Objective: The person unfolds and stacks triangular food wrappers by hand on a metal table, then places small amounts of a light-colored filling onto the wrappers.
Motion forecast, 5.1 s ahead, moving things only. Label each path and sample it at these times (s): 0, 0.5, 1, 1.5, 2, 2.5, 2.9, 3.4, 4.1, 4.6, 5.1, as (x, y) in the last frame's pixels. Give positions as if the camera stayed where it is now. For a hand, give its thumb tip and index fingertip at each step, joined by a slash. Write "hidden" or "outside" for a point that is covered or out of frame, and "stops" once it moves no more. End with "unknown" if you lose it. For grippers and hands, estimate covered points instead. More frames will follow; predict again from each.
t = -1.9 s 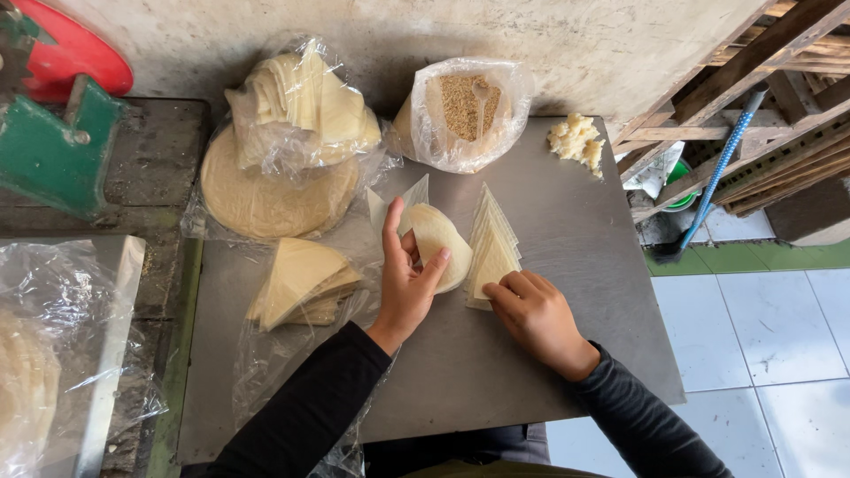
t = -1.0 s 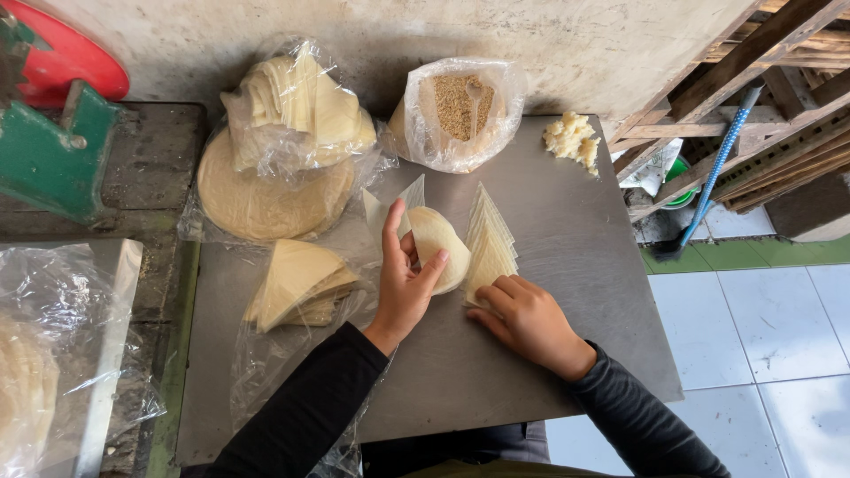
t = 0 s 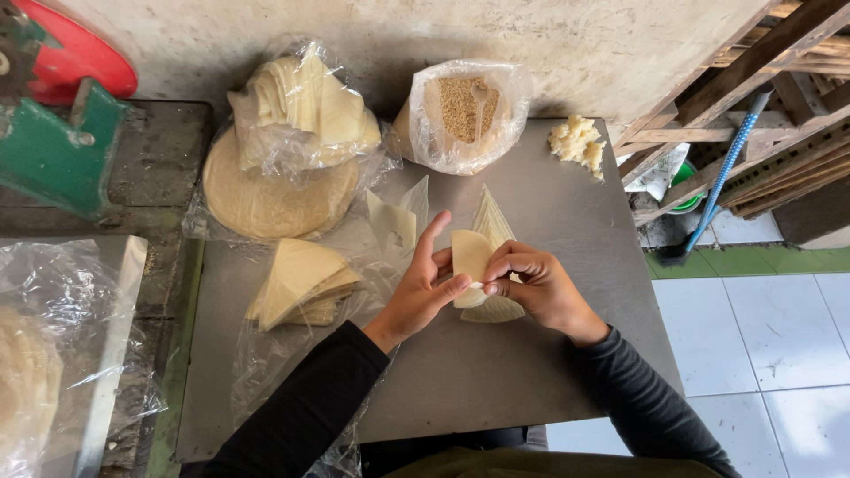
small bunch of triangular wrappers: (470, 263) (469, 265) (435, 245) (436, 246) (438, 246) (458, 257) (478, 261) (483, 263) (459, 256) (445, 244) (448, 246)
thin triangular wrapper: hidden (480, 273) (489, 293) (490, 287) (492, 287) (486, 316) (486, 316) (486, 316) (486, 316) hidden hidden
thin triangular wrapper: hidden hidden hidden hidden hidden hidden hidden hidden (518, 239) (489, 291) (492, 294)
left hand: (468, 278)/(445, 214) (475, 282)/(452, 214) (434, 247)/(400, 202) (436, 248)/(404, 202) (437, 249)/(406, 202) (444, 254)/(433, 209) (462, 289)/(449, 215) (467, 297)/(456, 218) (459, 262)/(436, 212) (445, 250)/(417, 203) (448, 250)/(419, 203)
right hand: (487, 289)/(486, 284) (484, 304)/(490, 275) (510, 292)/(505, 282) (495, 318)/(488, 304) (491, 325)/(483, 313) (482, 308)/(484, 280) (484, 291)/(479, 279) (490, 292)/(486, 282) (541, 239)/(535, 231) (503, 320)/(491, 307) (499, 335)/(487, 320)

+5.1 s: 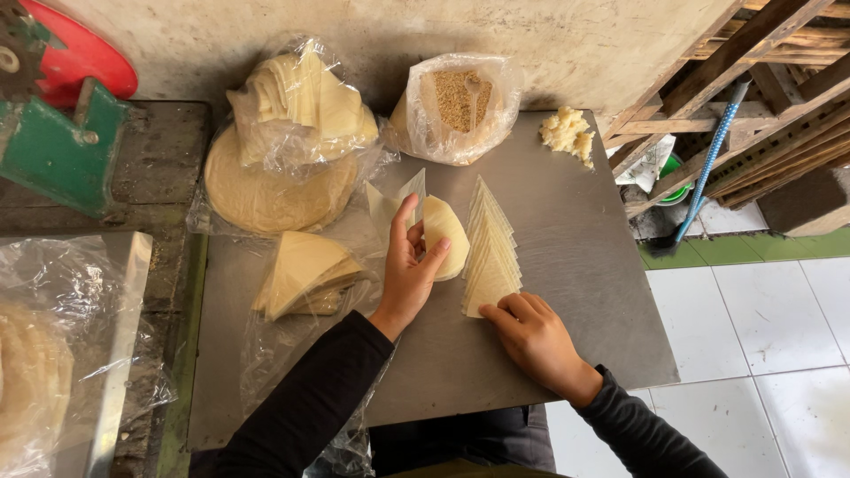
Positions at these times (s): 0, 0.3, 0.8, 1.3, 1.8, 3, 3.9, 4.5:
small bunch of triangular wrappers: (446, 236) (454, 240) (476, 250) (482, 247) (481, 248) (453, 239) (456, 241) (486, 250)
thin triangular wrapper: (490, 283) (489, 288) (488, 313) (488, 313) (488, 313) hidden hidden hidden
thin triangular wrapper: hidden hidden hidden hidden hidden (493, 293) (490, 300) (492, 311)
left hand: (446, 241)/(417, 195) (441, 236)/(427, 197) (451, 251)/(450, 207) (475, 276)/(456, 210) (478, 281)/(455, 211) (453, 248)/(428, 202) (455, 251)/(432, 204) (477, 292)/(461, 211)
right hand: (498, 323)/(486, 308) (484, 330)/(486, 303) (490, 286)/(485, 277) (488, 296)/(489, 280) (483, 290)/(486, 283) (508, 326)/(492, 309) (479, 343)/(482, 321) (489, 291)/(497, 264)

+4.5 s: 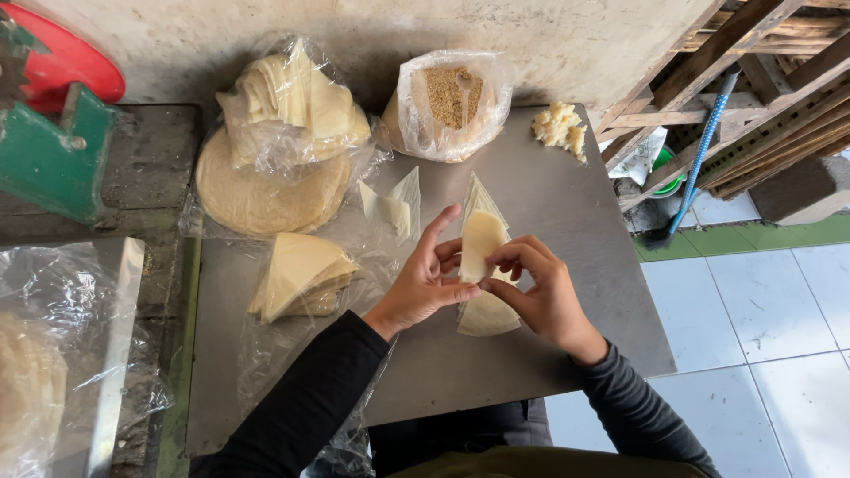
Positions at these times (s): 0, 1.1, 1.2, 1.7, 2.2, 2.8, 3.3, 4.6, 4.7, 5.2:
small bunch of triangular wrappers: (481, 244) (451, 234) (436, 229) (439, 230) (440, 231) (446, 233) (478, 254) (447, 236) stops
thin triangular wrapper: hidden (529, 212) (519, 238) (487, 295) (485, 295) (485, 307) (485, 307) hidden hidden hidden
left hand: (474, 287)/(455, 207) (435, 238)/(422, 201) (428, 233)/(412, 200) (426, 233)/(412, 200) (428, 233)/(416, 202) (433, 235)/(420, 202) (477, 280)/(459, 212) (433, 236)/(412, 202) stops
right hand: (485, 286)/(492, 259) (537, 241)/(536, 228) (521, 275)/(515, 260) (492, 325)/(485, 309) (488, 333)/(481, 318) (470, 347)/(478, 311) (489, 278)/(491, 254) (522, 301)/(507, 285) (512, 325)/(489, 304) (499, 355)/(482, 328)

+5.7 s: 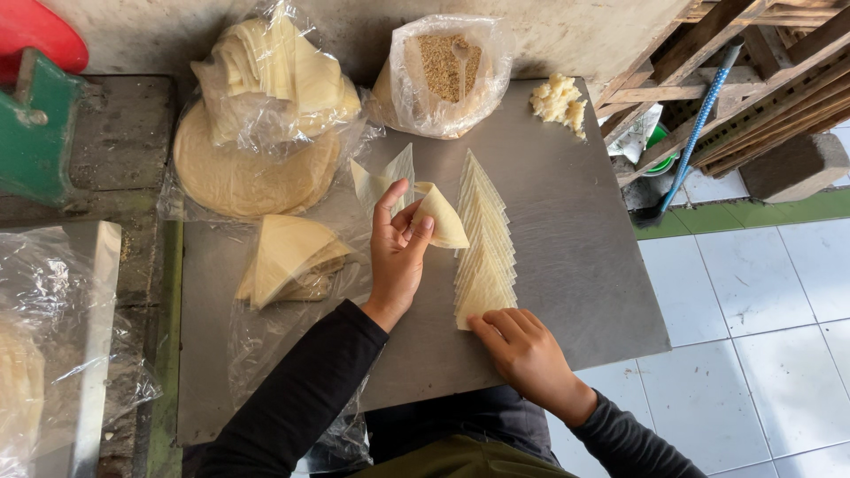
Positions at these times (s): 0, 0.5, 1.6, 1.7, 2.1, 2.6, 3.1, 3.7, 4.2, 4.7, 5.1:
small bunch of triangular wrappers: (441, 219) (485, 255) (450, 223) (450, 223) (451, 223) (453, 227) (462, 236) (464, 240) (445, 231) stops
thin triangular wrapper: (483, 295) (489, 313) hidden hidden hidden hidden hidden hidden hidden hidden hidden
thin triangular wrapper: hidden hidden (492, 302) (492, 302) (489, 303) (488, 307) (482, 316) (482, 316) hidden hidden hidden
left hand: (430, 220)/(408, 183) (478, 268)/(466, 209) (430, 227)/(409, 192) (431, 229)/(409, 192) (430, 229)/(410, 192) (431, 231)/(410, 193) (452, 246)/(428, 195) (452, 246)/(434, 196) (426, 226)/(399, 188) stops
right hand: (494, 341)/(472, 316) (485, 278)/(504, 247) (511, 341)/(492, 311) (510, 344)/(491, 316) (504, 351)/(483, 323) (475, 355)/(479, 322) (459, 269)/(475, 238) (477, 251)/(481, 244) (514, 312)/(494, 293) (488, 358)/(473, 335) (488, 362)/(474, 339)

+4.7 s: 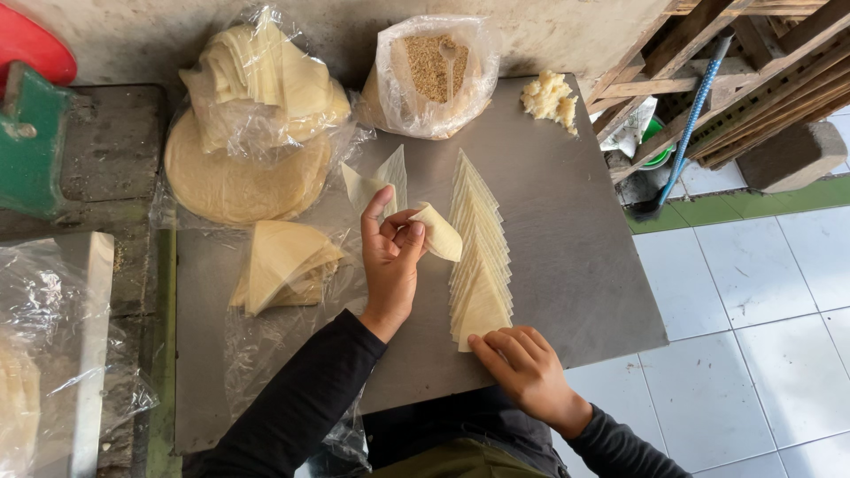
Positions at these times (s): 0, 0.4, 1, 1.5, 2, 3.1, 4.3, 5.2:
small bunch of triangular wrappers: (440, 232) (441, 235) (461, 246) (461, 247) (439, 230) (437, 236) (467, 304) (395, 314)
thin triangular wrapper: hidden hidden hidden (506, 244) (477, 321) (482, 324) (487, 350) hidden
thin triangular wrapper: hidden hidden hidden hidden hidden hidden (503, 312) (480, 332)
left hand: (420, 228)/(392, 192) (421, 230)/(395, 192) (453, 250)/(432, 201) (442, 241)/(424, 199) (415, 225)/(392, 188) (418, 227)/(393, 190) (473, 322)/(458, 268) (363, 333)/(341, 292)
right hand: (487, 357)/(471, 335) (487, 361)/(473, 338) (467, 276)/(489, 248) (527, 244)/(523, 233) (495, 350)/(482, 329) (480, 368)/(470, 344) (497, 324)/(485, 308) (489, 372)/(473, 352)

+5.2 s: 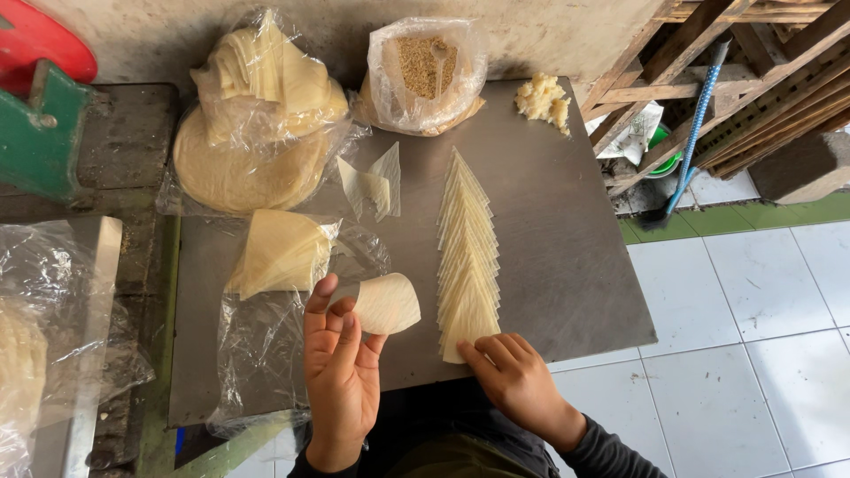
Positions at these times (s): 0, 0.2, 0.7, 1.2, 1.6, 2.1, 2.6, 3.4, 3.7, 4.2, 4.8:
small bunch of triangular wrappers: (385, 303) (389, 305) (475, 340) stops
left hand: (351, 318)/(333, 280) (356, 320)/(337, 280) (450, 350)/(440, 307) (452, 354)/(437, 317) (452, 360)/(436, 323) (451, 362)/(434, 322) (450, 361)/(432, 321) (449, 362)/(429, 323) (446, 362)/(421, 324) (423, 377)/(408, 324) (485, 343)/(461, 249)
right hand: (478, 364)/(462, 343) (475, 365)/(461, 346) (493, 339)/(477, 337) (494, 336)/(501, 306) (489, 346)/(499, 332) (485, 350)/(495, 339) (487, 349)/(497, 339) (488, 349)/(499, 341) (495, 346)/(510, 339) (606, 176)/(588, 143) (581, 149)/(557, 116)

